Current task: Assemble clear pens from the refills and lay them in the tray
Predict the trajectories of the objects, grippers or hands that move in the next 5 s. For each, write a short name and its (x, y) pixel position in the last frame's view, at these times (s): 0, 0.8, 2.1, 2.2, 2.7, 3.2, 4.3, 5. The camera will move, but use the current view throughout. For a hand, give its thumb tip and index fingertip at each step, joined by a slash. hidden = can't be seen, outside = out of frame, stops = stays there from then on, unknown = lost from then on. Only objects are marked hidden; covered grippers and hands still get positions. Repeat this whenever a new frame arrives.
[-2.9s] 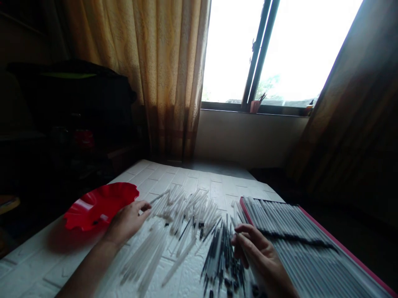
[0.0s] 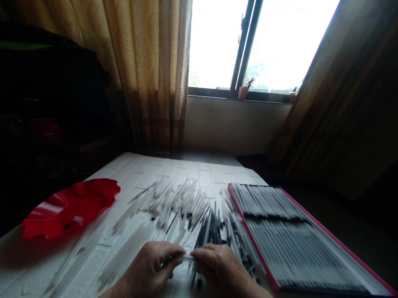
clear pen: (186, 257) (196, 251) (335, 241) (338, 244) hidden hidden hidden hidden
clear pen barrel: hidden hidden hidden hidden hidden hidden (197, 216) (205, 216)
left hand: (180, 259)/(187, 260) (179, 254)/(186, 244) unknown
right hand: (196, 260)/(191, 268) (213, 256)/(214, 264) (339, 243)/(324, 238) (343, 242)/(325, 236) (277, 218)/(266, 215) (198, 219)/(192, 222) (201, 216)/(200, 213) (204, 221)/(198, 219)

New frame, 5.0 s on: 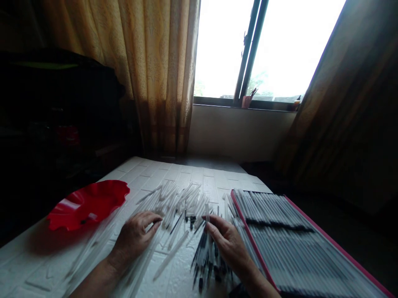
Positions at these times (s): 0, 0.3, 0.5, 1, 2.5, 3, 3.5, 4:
clear pen barrel: (207, 217) (218, 208) (218, 207) (217, 208) (195, 225) (194, 233) (198, 228) (183, 226)
left hand: (158, 222)/(162, 221) (153, 213)/(154, 216) (147, 210)/(147, 216) (167, 237)/(168, 238) (151, 225)/(154, 229) (167, 214)/(167, 217) (186, 236)/(191, 221) (187, 235)/(191, 219)
right hand: (206, 221)/(201, 220) (217, 214)/(216, 200) (218, 214)/(218, 200) (214, 216)/(210, 209) (203, 232)/(193, 225) (199, 237)/(188, 229) (198, 231)/(196, 229) (200, 235)/(197, 237)

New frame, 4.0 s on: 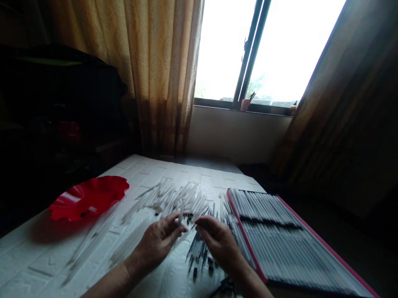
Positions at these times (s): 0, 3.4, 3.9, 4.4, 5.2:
clear pen barrel: (180, 220) (183, 240) (182, 242) (182, 240) (174, 236)
right hand: (196, 229)/(193, 230) (190, 232)/(190, 240) (189, 234)/(194, 245) (190, 237)/(190, 239) (188, 236)/(184, 236)

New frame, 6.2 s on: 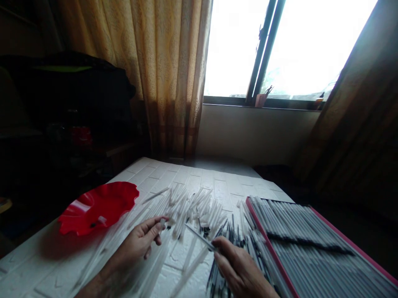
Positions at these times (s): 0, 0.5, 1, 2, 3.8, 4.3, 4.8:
clear pen barrel: (201, 238) (191, 251) (190, 252) (192, 267) hidden hidden hidden
clear pen cap: (164, 222) (170, 230) (175, 243) (178, 264) hidden hidden hidden
left hand: (166, 221)/(166, 220) (172, 225)/(170, 226) (180, 241)/(177, 242) (181, 265)/(180, 270) (182, 249)/(183, 244) (170, 229)/(171, 228) (164, 221)/(167, 228)
right hand: (215, 252)/(209, 255) (202, 265)/(195, 263) (202, 264)/(198, 269) (205, 273)/(200, 279) (297, 272)/(292, 277) (280, 249)/(277, 255) (225, 228)/(213, 222)

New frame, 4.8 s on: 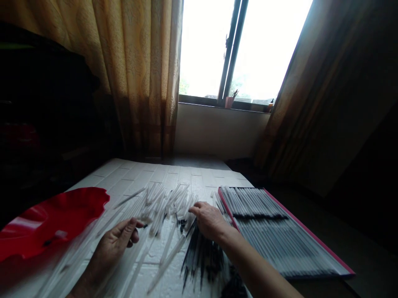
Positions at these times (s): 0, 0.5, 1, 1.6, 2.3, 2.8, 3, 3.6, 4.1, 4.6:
black ink refill: hidden hidden hidden hidden hidden (181, 237) (205, 213) (200, 214) (168, 234) (162, 231)
left hand: (138, 221)/(142, 227) (140, 225)/(146, 232) (156, 244)/(160, 233) (156, 246)/(161, 237) (162, 247)/(166, 240) (160, 247)/(162, 239) (162, 250)/(165, 240) (160, 253)/(166, 243) (161, 251)/(166, 241) (153, 243)/(158, 233)
right hand: (198, 217)/(188, 214) (191, 219)/(187, 223) (188, 215)/(189, 210) (193, 220)/(189, 221) (191, 244)/(190, 245) (191, 230)/(190, 237) (208, 207)/(208, 203) (203, 209)/(205, 207) (187, 220)/(180, 214) (183, 230)/(182, 235)

